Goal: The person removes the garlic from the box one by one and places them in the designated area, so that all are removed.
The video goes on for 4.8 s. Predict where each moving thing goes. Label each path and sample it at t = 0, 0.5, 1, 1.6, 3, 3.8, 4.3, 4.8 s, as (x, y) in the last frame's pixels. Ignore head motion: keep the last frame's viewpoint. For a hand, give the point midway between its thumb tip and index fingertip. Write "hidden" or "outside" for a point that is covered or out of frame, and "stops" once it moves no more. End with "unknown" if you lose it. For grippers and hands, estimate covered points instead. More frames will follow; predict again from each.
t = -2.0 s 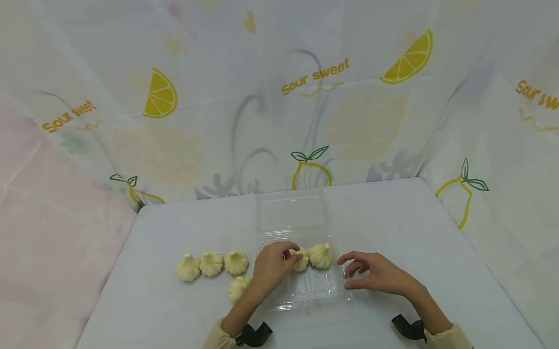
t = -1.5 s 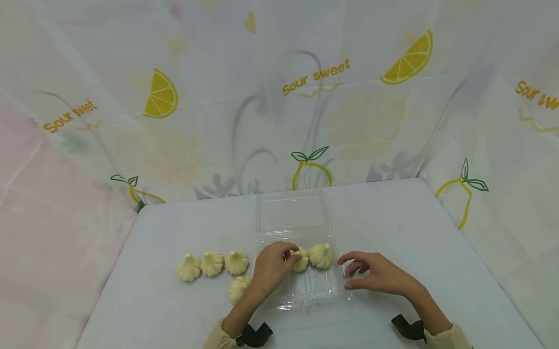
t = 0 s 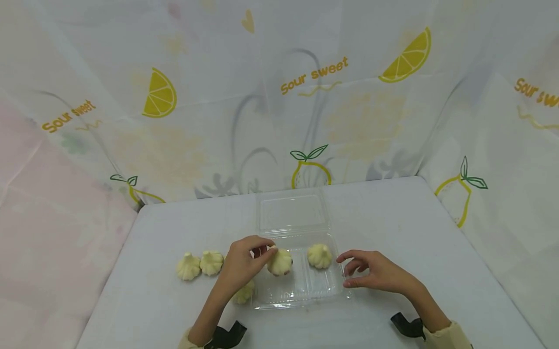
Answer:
white garlic bulb: (279, 262) (265, 261) (239, 264) (220, 271) (213, 287) (216, 292) stops
left hand: (269, 252) (253, 252) (225, 255) (206, 263) (204, 279) (212, 276) (231, 261) (248, 253)

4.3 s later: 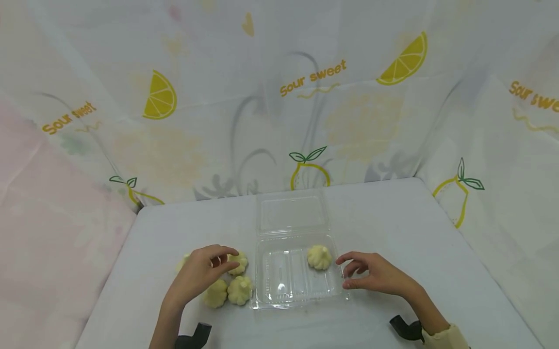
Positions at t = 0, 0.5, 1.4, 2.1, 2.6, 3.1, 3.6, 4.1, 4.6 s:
left hand: (231, 262) (247, 253) (278, 245) (294, 242) (304, 244) (312, 248) (318, 250) (320, 253) (319, 257)

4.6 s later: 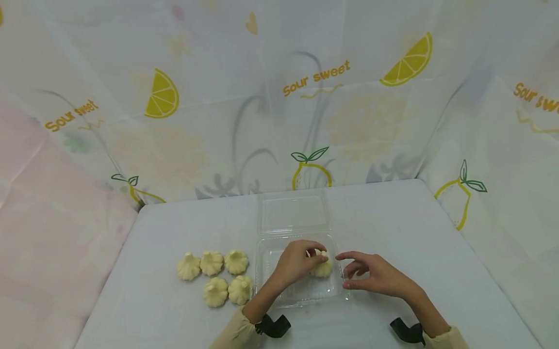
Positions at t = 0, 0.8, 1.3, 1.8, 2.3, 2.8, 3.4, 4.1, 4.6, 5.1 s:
white garlic bulb: (321, 265) (304, 265) (289, 264) (268, 263) (245, 265) (220, 264) (198, 273) (189, 285) (189, 289) (190, 292)
left hand: (321, 257) (301, 256) (284, 254) (260, 253) (236, 255) (209, 255) (188, 261) (180, 274) (181, 278) (183, 281)

